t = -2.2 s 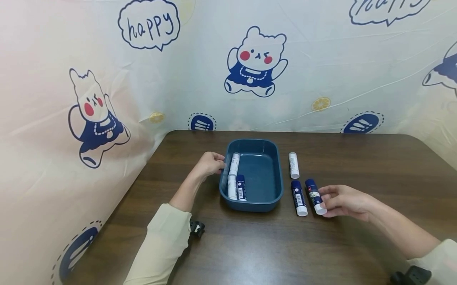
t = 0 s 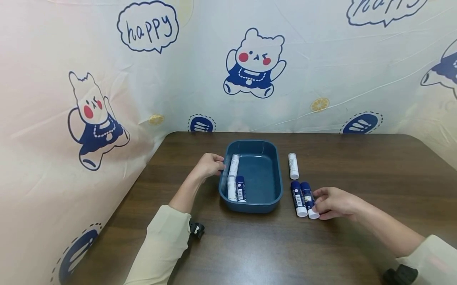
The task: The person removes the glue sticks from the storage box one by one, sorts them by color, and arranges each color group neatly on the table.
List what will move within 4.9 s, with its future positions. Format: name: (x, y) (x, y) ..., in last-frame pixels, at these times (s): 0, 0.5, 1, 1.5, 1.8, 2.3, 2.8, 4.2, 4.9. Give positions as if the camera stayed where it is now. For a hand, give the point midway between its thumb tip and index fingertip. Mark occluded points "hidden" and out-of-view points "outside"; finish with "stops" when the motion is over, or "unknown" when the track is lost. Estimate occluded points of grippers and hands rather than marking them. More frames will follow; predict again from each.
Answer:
right hand: (308, 204) (309, 201) (303, 187) (286, 177) (275, 172) (261, 168) (246, 170) (235, 187) (234, 188)

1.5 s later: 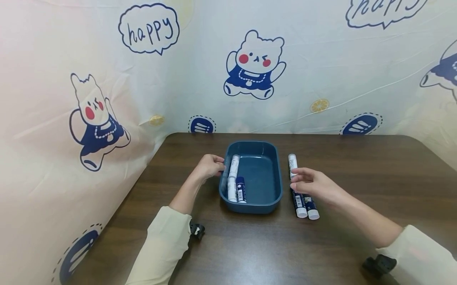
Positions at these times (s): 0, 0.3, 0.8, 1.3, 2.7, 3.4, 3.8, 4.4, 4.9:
right hand: (286, 178) (275, 173) (261, 169) (246, 171) (235, 187) stops

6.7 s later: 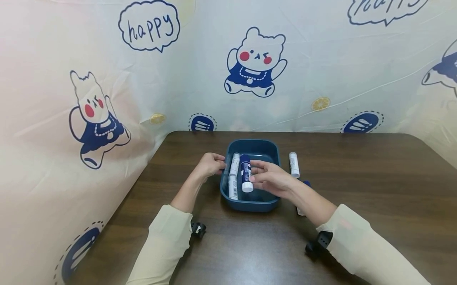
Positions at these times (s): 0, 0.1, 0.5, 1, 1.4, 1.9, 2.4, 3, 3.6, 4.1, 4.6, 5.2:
blue glue stick: (246, 173) (250, 173) (267, 170) (288, 171) (305, 176) (313, 181) (322, 186) (325, 192) (328, 196) (326, 199) (323, 198) (322, 199)
right hand: (242, 169) (246, 169) (263, 167) (282, 168) (298, 172) (309, 178) (318, 182) (319, 188) (320, 194) (319, 197) stops

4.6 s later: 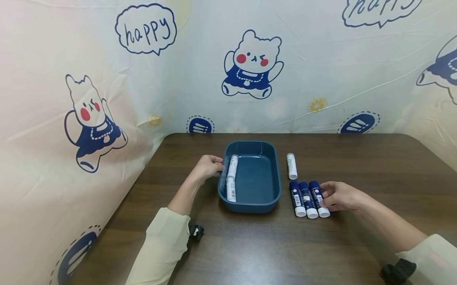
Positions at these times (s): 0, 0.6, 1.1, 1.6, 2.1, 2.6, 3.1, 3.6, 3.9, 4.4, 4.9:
right hand: (315, 198) (315, 197) (315, 192) (310, 180) (289, 170) (269, 168) (249, 172) (234, 181) (229, 186) (227, 189) (226, 191)

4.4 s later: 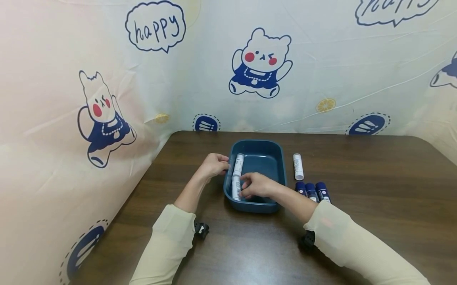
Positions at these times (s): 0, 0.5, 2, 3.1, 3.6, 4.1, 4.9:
white glue stick: (236, 188) (236, 188) (235, 184) (236, 173) (251, 168) (269, 159) (299, 152)
right hand: (233, 188) (232, 189) (230, 186) (232, 172) (246, 167) (265, 159) (296, 153)

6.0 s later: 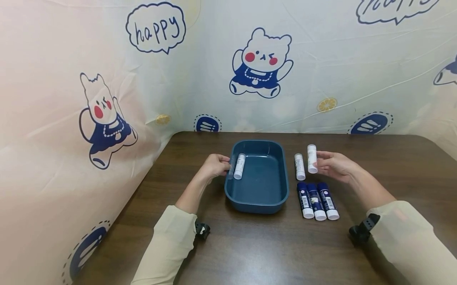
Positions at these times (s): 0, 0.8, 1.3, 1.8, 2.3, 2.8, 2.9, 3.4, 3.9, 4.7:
white glue stick: (312, 159) (308, 165) stops
right hand: (309, 158) (305, 165) (305, 169) (303, 170) (303, 170) (304, 167) (304, 165) (298, 154) (279, 148) (252, 152)

